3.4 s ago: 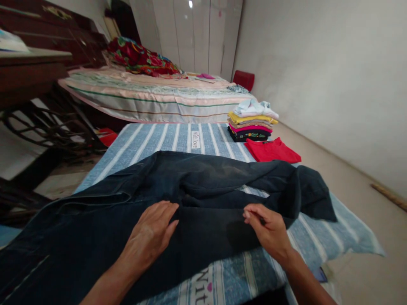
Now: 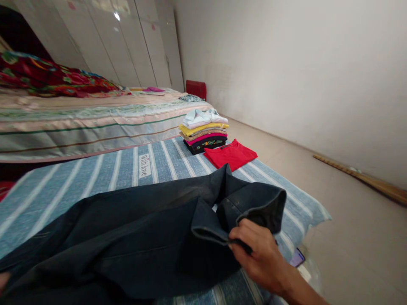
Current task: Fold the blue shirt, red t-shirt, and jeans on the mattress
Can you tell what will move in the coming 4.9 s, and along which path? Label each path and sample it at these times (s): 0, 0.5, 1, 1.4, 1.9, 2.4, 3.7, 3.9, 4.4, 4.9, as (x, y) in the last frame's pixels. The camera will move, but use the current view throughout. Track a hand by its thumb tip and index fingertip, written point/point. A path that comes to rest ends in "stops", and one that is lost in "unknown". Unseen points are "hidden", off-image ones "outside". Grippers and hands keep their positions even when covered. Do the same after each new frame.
dark blue jeans: (137, 241) (126, 241) (121, 248) (114, 255) (116, 254) (115, 256) (111, 263) (110, 267) (95, 282) (105, 266)
right hand: (236, 241)/(231, 245) (219, 283)/(219, 292) (235, 277)/(229, 283) (249, 269)/(241, 248) (270, 232)/(276, 226) (270, 233)/(271, 241) (275, 210)/(275, 216) (273, 202)/(272, 207) (259, 195)/(259, 198) (283, 161)/(282, 163)

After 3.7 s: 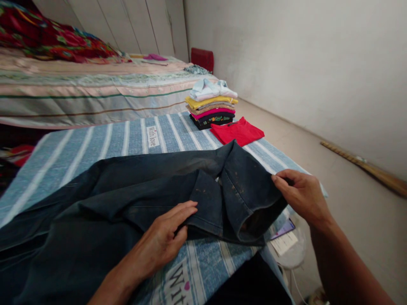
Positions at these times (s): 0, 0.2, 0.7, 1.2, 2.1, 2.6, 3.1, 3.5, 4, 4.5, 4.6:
dark blue jeans: (130, 205) (130, 206) (122, 209) (128, 202) (130, 200) (127, 204) (128, 206) stops
left hand: (185, 226)/(200, 211) (181, 226)/(201, 210) (220, 204)/(231, 204) (241, 216)/(248, 223) (251, 201)/(250, 207) (252, 203)/(249, 205) (249, 206)/(253, 197) (246, 209)/(253, 199) (248, 208)/(246, 197) (248, 207)/(246, 202) (250, 208)/(247, 203)
right hand: (275, 177)/(274, 183) (275, 170)/(272, 175) (264, 158)/(263, 162) (291, 131)/(289, 134) (262, 192)/(257, 177) (263, 204)/(254, 182) (256, 213)/(252, 185) (255, 209)/(249, 186) (255, 208)/(250, 191) (253, 208)/(249, 196) (254, 209)/(248, 200)

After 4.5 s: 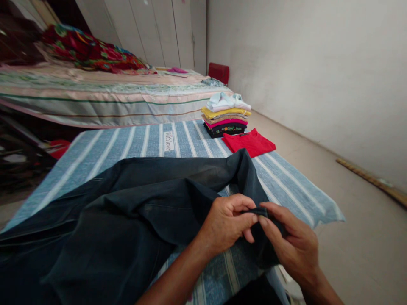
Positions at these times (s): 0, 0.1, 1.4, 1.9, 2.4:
dark blue jeans: (148, 204) (149, 204) (146, 207) (157, 206) (160, 205)
left hand: (260, 219)/(258, 214) (261, 220)/(259, 215) (267, 209)/(274, 204) (226, 195)/(230, 192) (216, 213)/(217, 218)
right hand: (265, 221)/(261, 208) (265, 222)/(260, 212) (289, 218)/(284, 205) unknown

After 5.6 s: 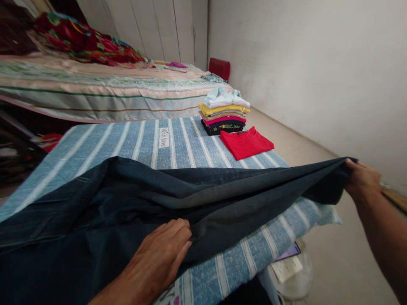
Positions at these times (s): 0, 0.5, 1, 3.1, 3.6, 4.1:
dark blue jeans: (153, 210) (149, 209) (151, 207) (184, 183) (160, 200) (145, 210)
left hand: (188, 243)/(192, 244) (183, 222)/(181, 230) (214, 216)/(213, 213) unknown
right hand: (343, 163)/(349, 159) (341, 164)/(347, 162) (339, 164)/(345, 163) (304, 146)/(299, 149) (282, 149)/(282, 153) (275, 150)/(277, 149)

